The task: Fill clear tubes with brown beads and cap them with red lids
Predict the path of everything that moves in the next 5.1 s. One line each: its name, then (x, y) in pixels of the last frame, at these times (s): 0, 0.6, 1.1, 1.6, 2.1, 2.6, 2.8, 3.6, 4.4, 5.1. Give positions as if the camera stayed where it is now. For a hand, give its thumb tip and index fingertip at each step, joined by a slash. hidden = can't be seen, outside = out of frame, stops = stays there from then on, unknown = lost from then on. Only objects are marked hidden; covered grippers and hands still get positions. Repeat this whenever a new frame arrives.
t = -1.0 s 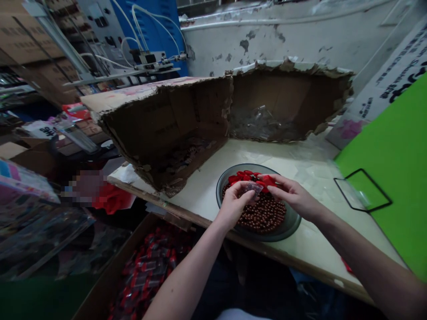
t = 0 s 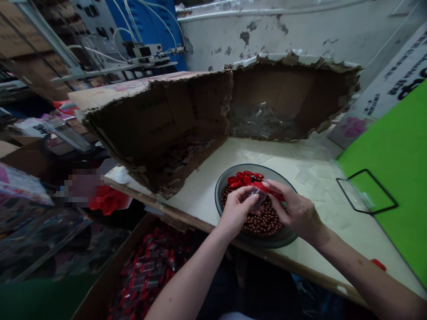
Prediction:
clear plastic tube: (258, 198) (262, 201) (271, 218) (220, 209) hidden hidden hidden hidden hidden hidden
red lid: (262, 188) (267, 192) (278, 214) (230, 210) hidden hidden hidden hidden hidden hidden
clear plastic tube: hidden hidden hidden hidden hidden hidden (262, 212) (258, 202) (254, 188) (260, 196)
left hand: (261, 196)/(261, 189) (267, 199)/(270, 194) (269, 196)/(265, 216) (218, 196)/(222, 212) (146, 251)/(144, 254) (217, 192)/(217, 184) (233, 188)/(237, 180) (229, 188)/(233, 181) (257, 194)/(257, 187) (260, 209)/(265, 194)
right hand: (273, 198)/(266, 181) (279, 176)/(267, 167) (276, 167)/(258, 166) (305, 171)/(286, 173) (307, 223)/(306, 213) (303, 199)/(301, 191) (263, 217)/(256, 206) (242, 207)/(242, 205) (266, 194)/(262, 182) (269, 197)/(261, 187)

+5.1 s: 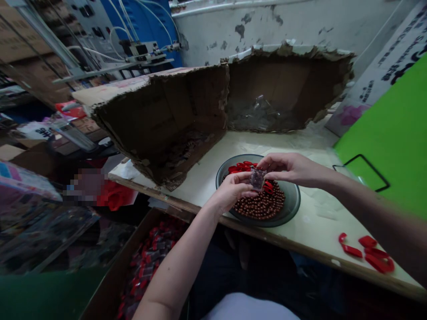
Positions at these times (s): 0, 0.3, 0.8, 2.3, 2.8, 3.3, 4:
clear plastic tube: (257, 179) (255, 182) (253, 184) (251, 183) (254, 183) (255, 186) (260, 199)
red lid: hidden hidden hidden (260, 180) (263, 183) (264, 187) (269, 197)
left hand: (257, 189)/(262, 176) (257, 186)/(260, 180) (251, 186)/(255, 182) (257, 186)/(258, 182) (257, 186)/(262, 183) (257, 189)/(262, 182) (265, 194)/(266, 195)
right hand: (265, 178)/(258, 170) (260, 183)/(256, 177) (263, 182)/(263, 179) (261, 184)/(261, 183) (262, 190)/(266, 190) (264, 185)/(265, 191) (269, 154)/(258, 166)

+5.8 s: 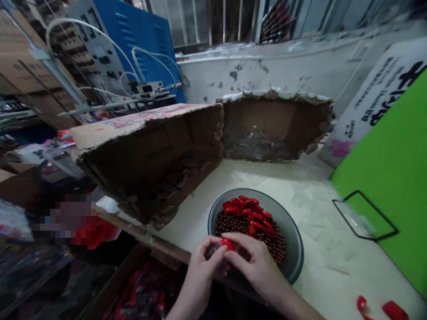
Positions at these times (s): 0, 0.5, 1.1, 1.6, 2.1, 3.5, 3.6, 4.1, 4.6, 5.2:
clear plastic tube: hidden hidden hidden (251, 242) (236, 223) (250, 232) (250, 232) (241, 224) (245, 219) (247, 219)
right hand: (225, 262)/(221, 240) (340, 233)/(336, 229) (328, 246)/(326, 242) (253, 243)/(255, 245) (238, 231)/(237, 227) (256, 241)/(253, 225) (256, 242)/(254, 226) (263, 246)/(264, 242) (261, 248)/(260, 246) (249, 235)/(248, 224)

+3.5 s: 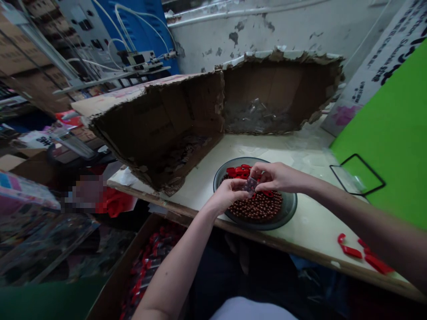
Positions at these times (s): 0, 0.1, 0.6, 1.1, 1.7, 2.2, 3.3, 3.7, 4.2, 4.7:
clear plastic tube: (251, 185) (251, 186) (243, 179) (246, 173) (248, 172) (225, 176) (254, 187) (257, 184) (257, 188) (259, 199)
red lid: hidden hidden hidden hidden hidden (264, 178) (262, 174) (261, 176) (260, 179) (267, 196)
left hand: (253, 198)/(256, 187) (253, 198)/(255, 187) (245, 190)/(244, 177) (247, 178)/(246, 169) (254, 184)/(248, 167) (226, 175)/(225, 173) (254, 185)/(254, 182) (255, 180)/(256, 179) (256, 183)/(259, 180) (258, 188)/(260, 199)
right hand: (256, 190)/(254, 180) (256, 191)/(254, 181) (263, 196)/(263, 195) (261, 202)/(259, 201) (250, 195)/(249, 187) (262, 181)/(262, 181) (268, 171)/(274, 170) (269, 182)/(275, 180) (269, 191)/(269, 185) (258, 159)/(238, 170)

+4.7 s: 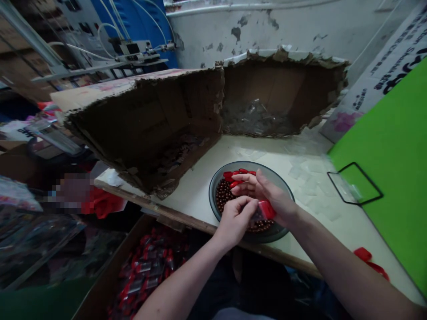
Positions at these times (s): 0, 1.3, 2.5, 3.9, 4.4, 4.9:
clear plastic tube: hidden hidden (232, 197) (250, 189) (247, 186) (229, 188)
right hand: (259, 169)/(236, 179) (298, 195)/(300, 193) (230, 203)/(226, 201) (257, 196)/(246, 181) (256, 194)/(249, 190) (247, 195)/(243, 190)

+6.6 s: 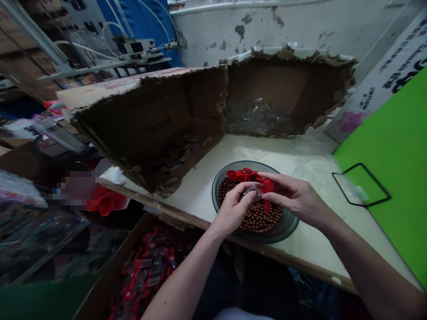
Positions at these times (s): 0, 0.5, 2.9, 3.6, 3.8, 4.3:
clear plastic tube: (254, 193) (253, 192) (260, 208) (271, 214) (273, 221) (214, 206)
red lid: (267, 187) (262, 189) (268, 202) (279, 209) (282, 217) (223, 205)
left hand: (256, 192)/(262, 185) (257, 191)/(259, 188) (265, 202)/(264, 205) (275, 203)/(272, 215) (276, 200)/(271, 219) (215, 198)/(213, 212)
right hand: (265, 195)/(259, 176) (266, 179)/(274, 180) (314, 187)/(294, 170) (269, 175)/(254, 174) (277, 176)/(248, 178) (300, 183)/(284, 183)

